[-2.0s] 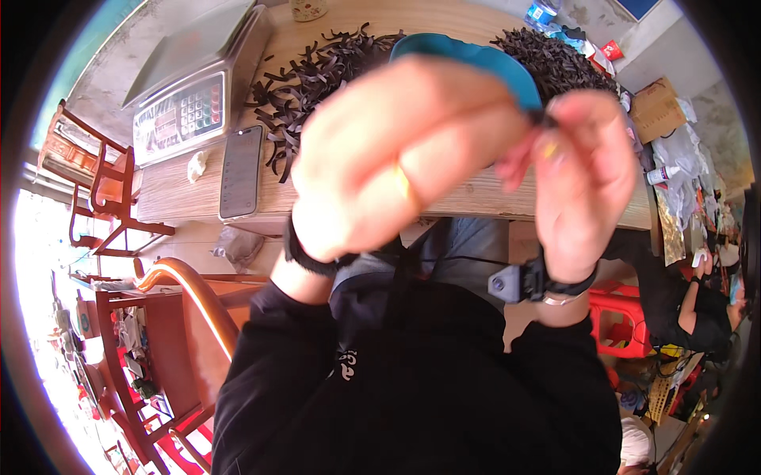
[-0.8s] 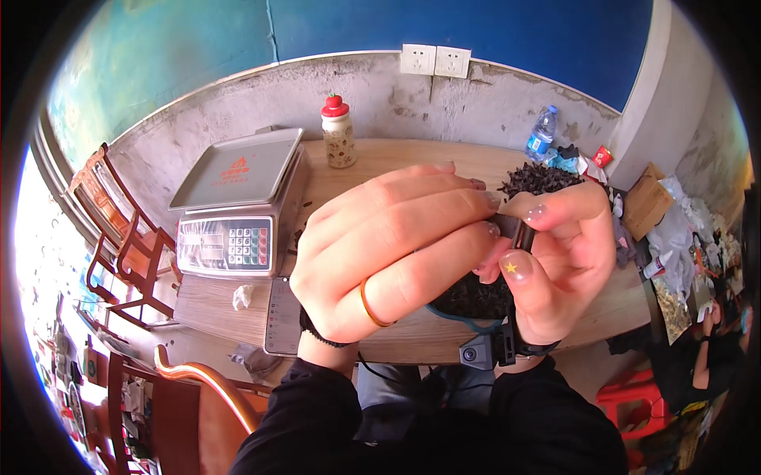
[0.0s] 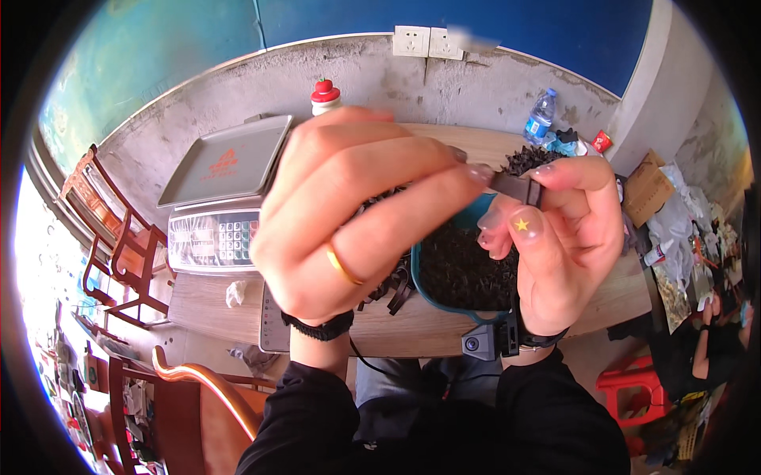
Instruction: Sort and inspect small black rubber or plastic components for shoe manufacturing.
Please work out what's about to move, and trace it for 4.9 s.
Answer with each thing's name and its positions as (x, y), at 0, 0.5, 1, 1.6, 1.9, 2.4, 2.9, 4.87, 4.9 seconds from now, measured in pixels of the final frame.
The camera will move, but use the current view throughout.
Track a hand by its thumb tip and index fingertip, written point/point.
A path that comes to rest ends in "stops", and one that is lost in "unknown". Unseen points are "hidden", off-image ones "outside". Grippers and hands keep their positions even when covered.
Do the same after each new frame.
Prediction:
short dark strap: (509, 185) (549, 153) (513, 135) (498, 189) (521, 214) (508, 233) (519, 242) (501, 198) (499, 198)
small dark buckle: (533, 194) hidden hidden (515, 203) (541, 228) (524, 225) (527, 232) hidden hidden
left hand: (434, 204)/(443, 173) (474, 191)/(486, 177) (471, 182)/(465, 163) (443, 199)/(431, 197) (443, 232)/(448, 212) (478, 275)/(449, 232) (463, 252)/(469, 219) (437, 208)/(427, 175) (435, 207)/(426, 175)
right hand: (514, 215)/(536, 162) (533, 181)/(537, 122) (501, 187)/(533, 143) (498, 230)/(542, 167) (512, 266)/(553, 183) (485, 274)/(536, 204) (502, 264)/(541, 199) (541, 213)/(517, 176) (544, 215)/(517, 177)

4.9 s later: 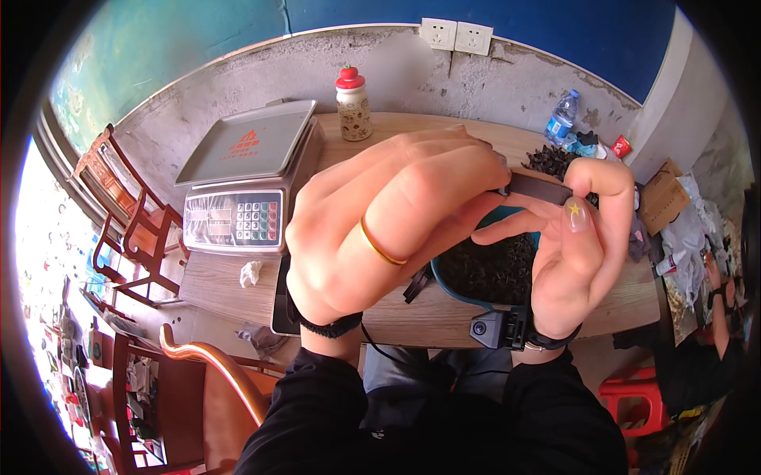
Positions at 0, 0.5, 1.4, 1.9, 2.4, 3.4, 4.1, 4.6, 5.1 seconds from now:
short dark strap: (537, 188) (567, 195) (581, 199) hidden hidden hidden hidden hidden hidden
short dark strap: hidden hidden hidden hidden hidden (532, 195) (535, 210) (552, 217) (574, 211)
small dark buckle: hidden hidden hidden hidden hidden (547, 195) (546, 213) (562, 222) (581, 214)
left hand: (475, 193)/(476, 158) (475, 208)/(476, 164) (412, 183)/(408, 172) (421, 204)/(421, 200) (437, 163)/(438, 154) (506, 193)/(518, 180) (513, 212)/(516, 198) (513, 248)/(516, 203) (536, 237)/(549, 206)
right hand: (577, 207)/(553, 170) (518, 183)/(481, 160) (577, 207)/(582, 200) (507, 282)/(502, 272) (496, 283)/(493, 277) (529, 219)/(556, 168) (522, 227)/(556, 189) (532, 245)/(569, 200) (542, 235)/(586, 193)

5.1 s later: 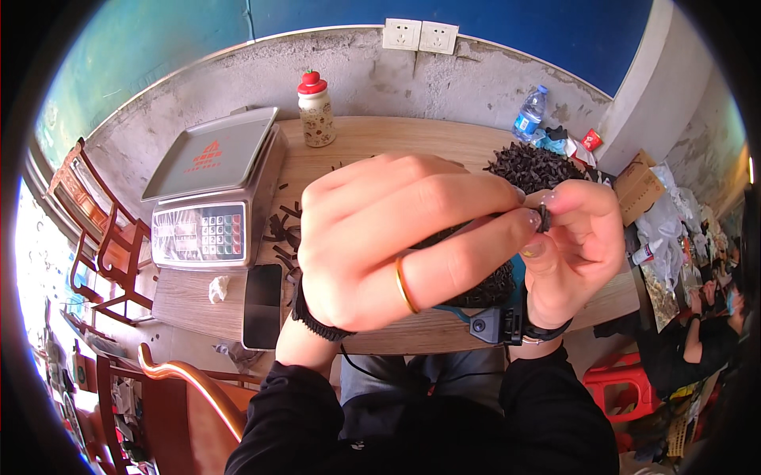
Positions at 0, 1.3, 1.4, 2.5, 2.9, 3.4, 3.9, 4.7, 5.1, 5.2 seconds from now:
short dark strap: (536, 216) (506, 195) (501, 195) (486, 204) (501, 232) (511, 213) (500, 208) (518, 188) (522, 184) (538, 200)
small dark buckle: (545, 218) (513, 190) (509, 189) (509, 219) (511, 236) hidden hidden hidden hidden hidden
left hand: (494, 248)/(507, 214) (465, 190)/(479, 178) (462, 190)/(474, 177) (462, 267)/(474, 212) (472, 283)/(480, 235) (475, 228)/(490, 189) (453, 207)/(468, 178) (465, 225)/(478, 188) (349, 155)/(349, 141) (347, 172)/(343, 160)
right hand: (502, 244)/(549, 196) (483, 214)/(530, 174) (480, 215)/(528, 174) (484, 240)/(528, 198) (502, 249)/(526, 212) (511, 229)/(553, 191) (527, 220)/(563, 184) (472, 216)/(495, 222) (524, 189)/(536, 191) (535, 207)/(544, 195)

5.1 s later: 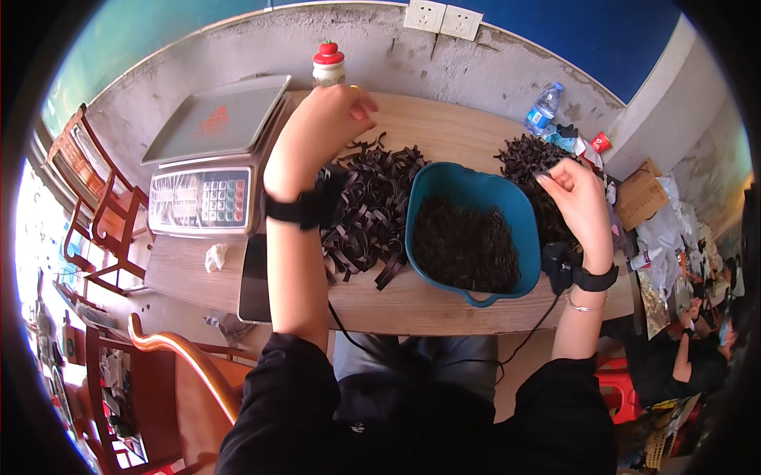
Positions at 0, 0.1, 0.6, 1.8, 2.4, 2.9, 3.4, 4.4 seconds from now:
short dark strap: (541, 175) (552, 193) hidden hidden hidden hidden hidden hidden
short dark strap: hidden hidden hidden (479, 130) (489, 116) (495, 122) (569, 196) (532, 124)
small dark buckle: hidden hidden hidden (501, 215) (522, 181) (522, 168) (599, 194) (571, 185)
left hand: (371, 125)/(372, 111) (364, 144)/(361, 131) (401, 189)/(400, 180) (463, 128)/(472, 125) (483, 113)/(483, 110) (482, 119)/(479, 117) (511, 199)/(530, 173) (511, 186)/(549, 153)
right hand: (542, 180)/(553, 183) (549, 199)/(559, 189) (489, 279)/(482, 264) (507, 210)/(502, 209) (525, 185)/(520, 173) (525, 174)/(522, 166) (600, 209)/(610, 153) (567, 204)/(574, 144)

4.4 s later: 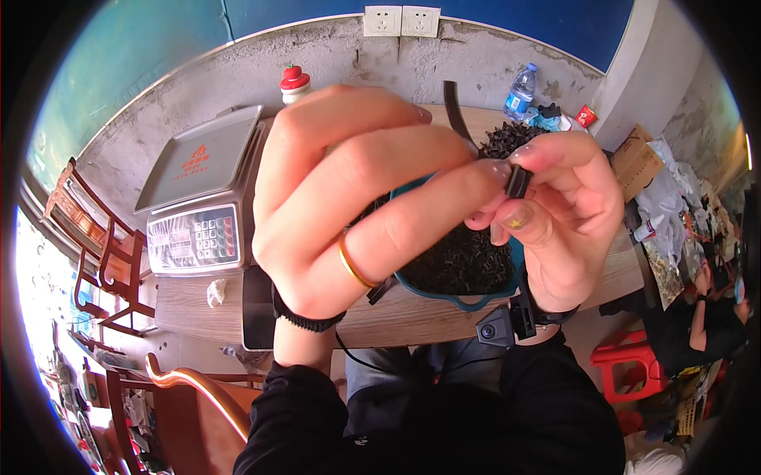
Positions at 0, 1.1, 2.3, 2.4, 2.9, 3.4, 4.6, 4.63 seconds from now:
short dark strap: (459, 123) (529, 144) (463, 164) (453, 162) (440, 161) (480, 204) hidden hidden
small dark buckle: (518, 182) (510, 142) (487, 175) (487, 174) (472, 171) hidden hidden hidden
left hand: (454, 194)/(478, 154) (423, 150)/(458, 114) (443, 213)/(450, 167) (445, 212)/(456, 166) (429, 209)/(447, 164) (442, 208)/(446, 182) (442, 197)/(440, 165) (444, 197)/(442, 166)
right hand: (511, 206)/(520, 133) (509, 162)/(512, 109) (476, 209)/(506, 151) (475, 209)/(507, 150) (465, 207)/(490, 149) (495, 196)/(514, 145) (478, 186)/(455, 159) (477, 184)/(457, 158)

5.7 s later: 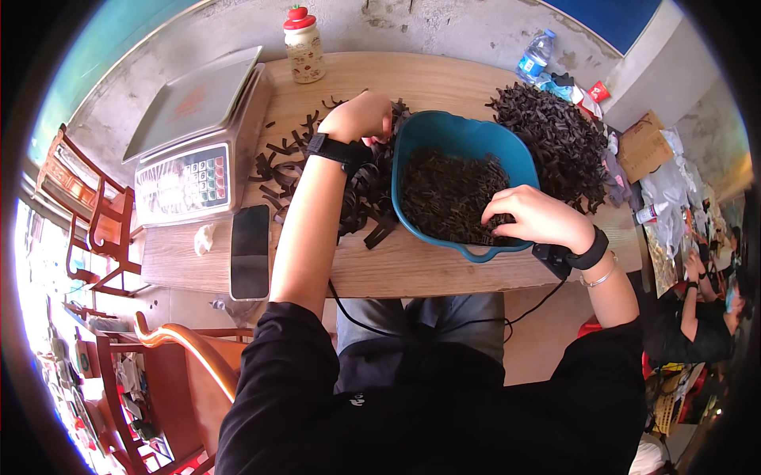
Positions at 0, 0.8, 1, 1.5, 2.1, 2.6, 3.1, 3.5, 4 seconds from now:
short dark strap: hidden (466, 34) (470, 27) (546, 106) (541, 94) (539, 94) (481, 74) (470, 60) (466, 51)
small dark buckle: hidden (527, 86) (538, 58) (560, 115) (577, 111) (547, 106) (492, 81) (494, 67) (507, 59)
left hand: (380, 137)/(381, 136) (441, 51)/(445, 28) (443, 51)/outside (494, 140)/(499, 95) (475, 115)/(488, 86) (493, 123)/(506, 87) (445, 100)/(466, 62) (421, 80)/(460, 46) (401, 69)/(429, 35)
right hand: (497, 233)/(489, 222) (522, 99)/(500, 65) (533, 61)/(527, 20) (566, 136)/(568, 88) (568, 123)/(593, 90) (540, 139)/(570, 122) (490, 117)/(526, 78) (491, 106)/(524, 69) (500, 96)/(538, 57)

